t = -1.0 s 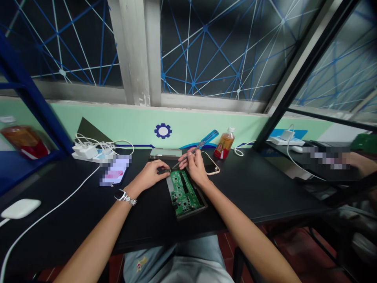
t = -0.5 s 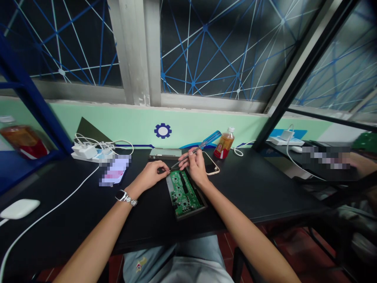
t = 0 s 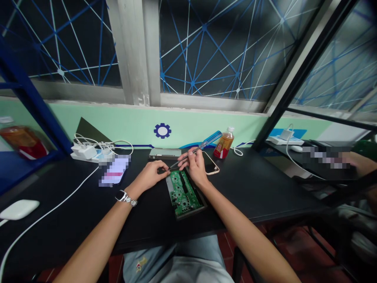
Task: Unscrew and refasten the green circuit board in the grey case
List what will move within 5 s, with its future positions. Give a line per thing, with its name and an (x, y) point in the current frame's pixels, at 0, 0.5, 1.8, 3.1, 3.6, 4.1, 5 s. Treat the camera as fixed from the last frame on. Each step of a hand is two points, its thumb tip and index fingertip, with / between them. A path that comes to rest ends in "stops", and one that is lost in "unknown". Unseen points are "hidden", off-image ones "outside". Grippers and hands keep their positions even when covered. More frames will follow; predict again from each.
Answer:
blue-handled screwdriver: (201, 146) (198, 146) (203, 147) (206, 150) (204, 149) (203, 147) (190, 155)
left hand: (169, 172)/(169, 173) (170, 173)/(170, 174) (168, 165)/(169, 166) (152, 163)/(152, 163) (145, 177)/(147, 173) (145, 176)/(147, 176) (167, 161)/(171, 162)
right hand: (190, 152)/(189, 153) (187, 154)/(186, 154) (193, 147)/(194, 151) (198, 145)/(196, 150) (194, 146)/(193, 152) (192, 146)/(191, 152) (194, 167)/(196, 171)

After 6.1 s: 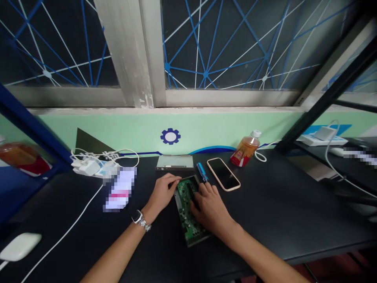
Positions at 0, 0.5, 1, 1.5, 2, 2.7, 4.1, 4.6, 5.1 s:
green circuit board: (191, 210) (189, 214) (188, 216) (187, 220) (178, 221) (192, 192) (190, 175) (188, 185) (186, 195)
left hand: (179, 181)/(184, 180) (178, 178)/(175, 184) (174, 179)/(168, 189) (174, 179)/(168, 190) (174, 176)/(171, 183) (178, 181)/(182, 174) (173, 183)/(172, 185) (176, 182)/(172, 189) (180, 185)/(179, 193)
right hand: (193, 200)/(196, 203) (190, 203)/(195, 207) (189, 205)/(194, 209) (188, 206)/(192, 208) (180, 208)/(185, 211) (196, 183)/(196, 193) (211, 172)/(202, 189) (197, 190)/(200, 199) (191, 197)/(189, 188)

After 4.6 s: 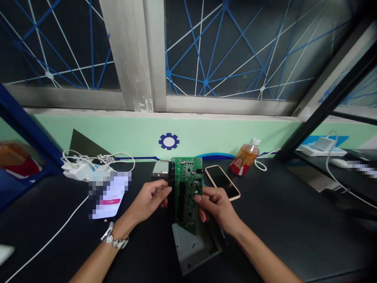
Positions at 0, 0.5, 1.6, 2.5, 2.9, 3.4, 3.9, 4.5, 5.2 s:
green circuit board: (186, 193) (184, 204) (184, 205) (183, 196) (173, 193) (178, 209) (179, 193) (185, 201) (184, 208)
left hand: (172, 189)/(167, 197) (177, 193)/(175, 202) (178, 194)/(175, 206) (169, 179)/(176, 190) (162, 181)/(168, 188) (177, 197)/(179, 198) (161, 186)/(171, 186) (179, 199)/(182, 182) (179, 197)/(183, 184)
right hand: (195, 198)/(198, 209) (187, 206)/(186, 196) (181, 223)/(185, 213) (192, 218)/(194, 211) (197, 198)/(191, 188) (188, 227)/(179, 197) (196, 196)/(194, 181) (188, 204)/(186, 180) (197, 202)/(187, 182)

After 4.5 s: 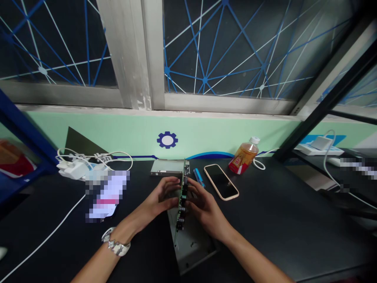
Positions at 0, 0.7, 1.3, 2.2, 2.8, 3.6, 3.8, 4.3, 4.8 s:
green circuit board: (183, 200) (182, 207) (181, 201) (185, 192) (176, 211) (181, 191) (182, 188) (177, 195) (181, 200)
left hand: (178, 198)/(181, 181) (178, 196)/(182, 182) (169, 191)/(172, 174) (163, 185)/(169, 190) (170, 197)/(174, 192) (171, 189)/(164, 196) (170, 187)/(161, 197) (162, 189)/(166, 167) (176, 201)/(178, 178)
right hand: (186, 203)/(185, 179) (196, 201)/(185, 181) (191, 203)/(184, 180) (194, 196)/(195, 193) (196, 213)/(183, 210) (193, 195)/(194, 200) (194, 190)/(193, 197) (198, 193)/(194, 189) (189, 214)/(192, 195)

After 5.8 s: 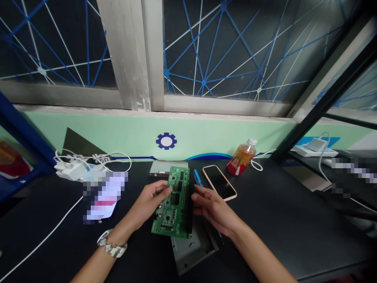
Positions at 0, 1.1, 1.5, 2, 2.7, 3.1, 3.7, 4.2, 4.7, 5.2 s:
green circuit board: (175, 203) (188, 207) (191, 204) (188, 205) (184, 193) (182, 201) (181, 198) (178, 200) (182, 200) (170, 210)
left hand: (174, 189)/(177, 187) (183, 198)/(185, 188) (184, 198)/(187, 187) (176, 190)/(177, 192) (170, 187)/(168, 197) (160, 185)/(170, 188) (173, 198)/(167, 189) (178, 192)/(173, 181) (177, 192)/(174, 186) (162, 179)/(173, 189)
right hand: (192, 197)/(185, 190) (188, 199)/(185, 185) (195, 189)/(184, 190) (193, 194)/(192, 200) (196, 197)/(195, 206) (199, 194)/(194, 194) (191, 209)/(190, 207) (184, 208)/(191, 204) (184, 222)/(183, 204) (198, 213)/(190, 206)

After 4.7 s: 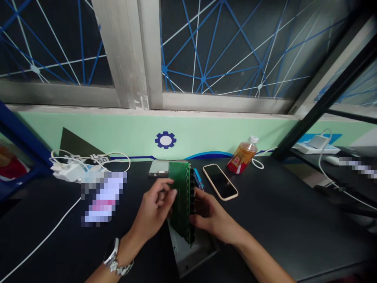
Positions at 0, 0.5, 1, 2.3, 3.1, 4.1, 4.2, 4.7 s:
green circuit board: (182, 201) (170, 211) (180, 206) (196, 211) (183, 229) (185, 229) stops
left hand: (177, 193)/(174, 187) (161, 179)/(173, 189) (172, 196)/(177, 185) (173, 207)/(185, 187) (171, 196)/(167, 190) (168, 195)/(169, 192) (168, 195)/(170, 192) (168, 194)/(172, 199)
right hand: (185, 224)/(184, 205) (199, 213)/(190, 207) (197, 195)/(195, 183) (188, 226)/(184, 199) (195, 216)/(201, 217) (194, 218)/(198, 219) (188, 220)/(194, 219) (191, 221)/(193, 222)

